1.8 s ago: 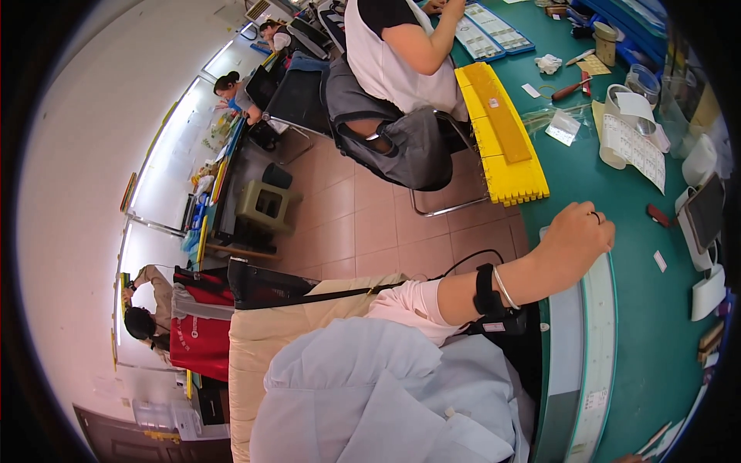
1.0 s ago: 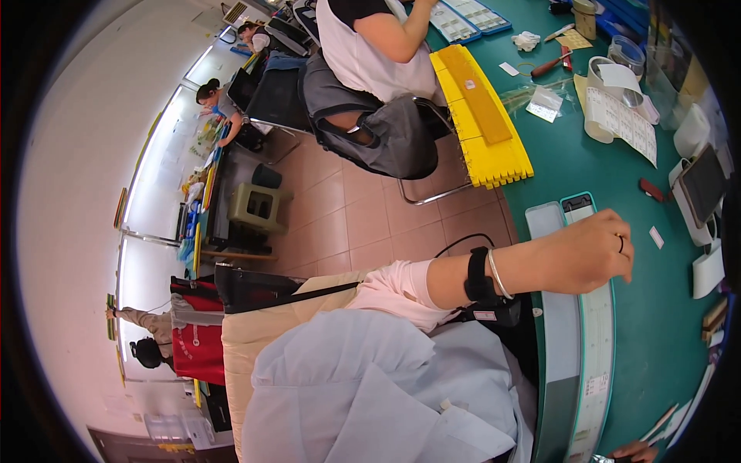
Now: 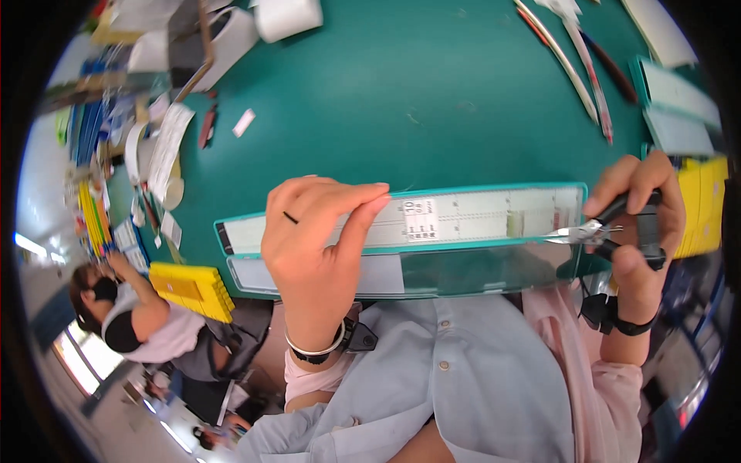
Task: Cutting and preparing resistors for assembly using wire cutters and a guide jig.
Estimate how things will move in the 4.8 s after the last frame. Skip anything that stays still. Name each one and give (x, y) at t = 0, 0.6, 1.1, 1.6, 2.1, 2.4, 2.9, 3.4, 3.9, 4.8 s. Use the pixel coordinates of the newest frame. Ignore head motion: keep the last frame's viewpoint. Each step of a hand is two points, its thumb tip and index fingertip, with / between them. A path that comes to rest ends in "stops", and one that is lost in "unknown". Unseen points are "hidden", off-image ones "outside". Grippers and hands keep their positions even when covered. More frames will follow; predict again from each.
black-handled pliers: (588, 234) (578, 233) (560, 214) (563, 222) (559, 214) (557, 212) (588, 180) (560, 218) (559, 224) (557, 226)
fishing hook with thin line: (413, 117) (495, 156) (501, 173) (500, 210) (512, 209) (515, 209) (538, 154) stops
left hand: (375, 197)/(372, 190) (476, 209)/(479, 205) (486, 210)/(485, 206) (482, 206)/(477, 197) (481, 202)/(472, 204) (490, 205)/(478, 205) (477, 204)/(469, 209) (484, 212)/(480, 211) (473, 312)/(494, 227) unknown
right hand: (617, 256)/(632, 193) (595, 240)/(610, 216) (572, 243)/(596, 205) (575, 247)/(601, 210) (556, 262)/(594, 212) (551, 265)/(590, 216) (589, 230)/(624, 187) (574, 253)/(598, 212) (564, 256)/(588, 222) (574, 249)/(596, 234)

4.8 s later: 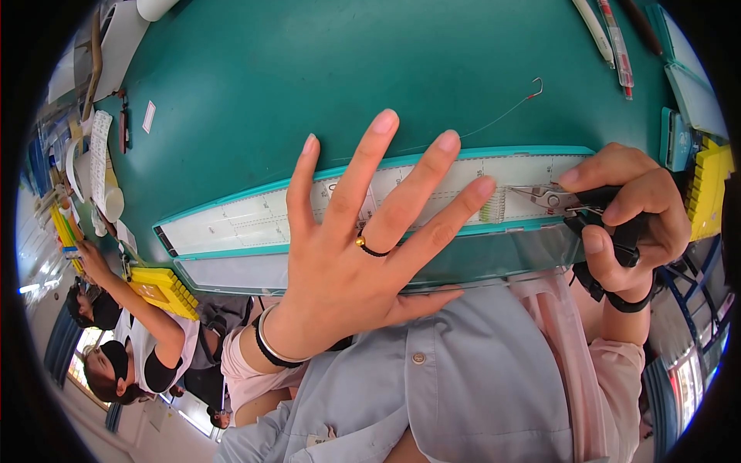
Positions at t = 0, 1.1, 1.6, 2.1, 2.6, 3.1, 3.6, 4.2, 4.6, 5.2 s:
black-handled pliers: (558, 198) (558, 201) (563, 197) (558, 195) (562, 197) (558, 194) (558, 193) (638, 166) (621, 195) (612, 206)
fishing hook with thin line: (530, 96) (530, 96) (530, 96) (530, 96) (530, 96) (530, 96) (530, 96) (533, 84) (554, 176) (557, 191)
right hand: (581, 234)/(613, 217) (584, 226)/(615, 214) (587, 226)/(621, 213) (581, 223)/(615, 214) (591, 221)/(622, 212) (582, 221)/(616, 212) (577, 228)/(619, 205) (658, 195)/(677, 182) (635, 222)/(664, 200) (622, 222)/(653, 206)

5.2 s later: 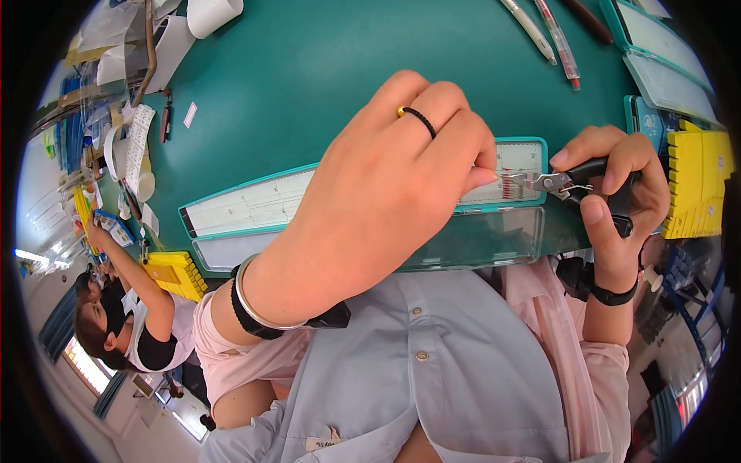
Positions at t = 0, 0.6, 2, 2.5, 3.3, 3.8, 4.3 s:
black-handled pliers: (564, 184) (574, 179) (571, 179) (572, 179) (570, 176) (589, 164) (519, 184)
left hand: (466, 171)/(470, 157) (460, 292)/(503, 200) (463, 267)/(495, 184) (465, 264)/(487, 178) (413, 276)/(400, 177) (412, 270)/(399, 183) (412, 271)/(400, 188)
right hand: (576, 198)/(608, 179) (595, 204)/(623, 180) (592, 201)/(616, 185) (589, 203)/(617, 185) (586, 207)/(617, 179) (596, 182)/(627, 168) (528, 200)/(565, 184)

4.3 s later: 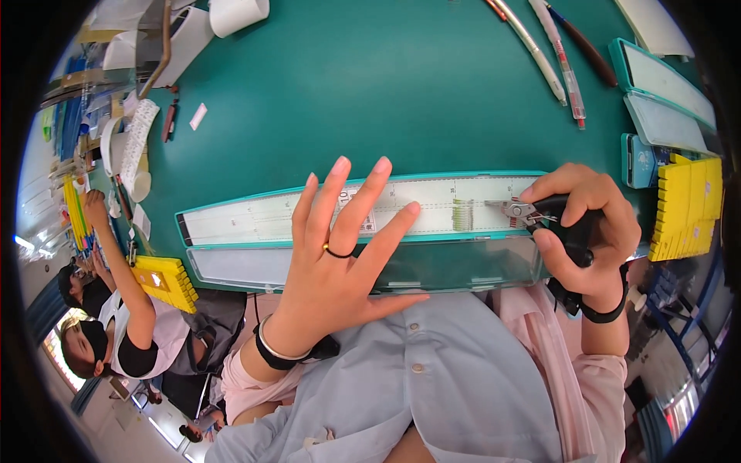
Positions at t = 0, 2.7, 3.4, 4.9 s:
left hand: (416, 291)/(413, 211) (419, 295)/(416, 214) (421, 296)/(416, 215) (173, 144)/(166, 142)
right hand: (534, 228)/(569, 215) (545, 246)/(574, 221) (544, 249)/(577, 217) outside

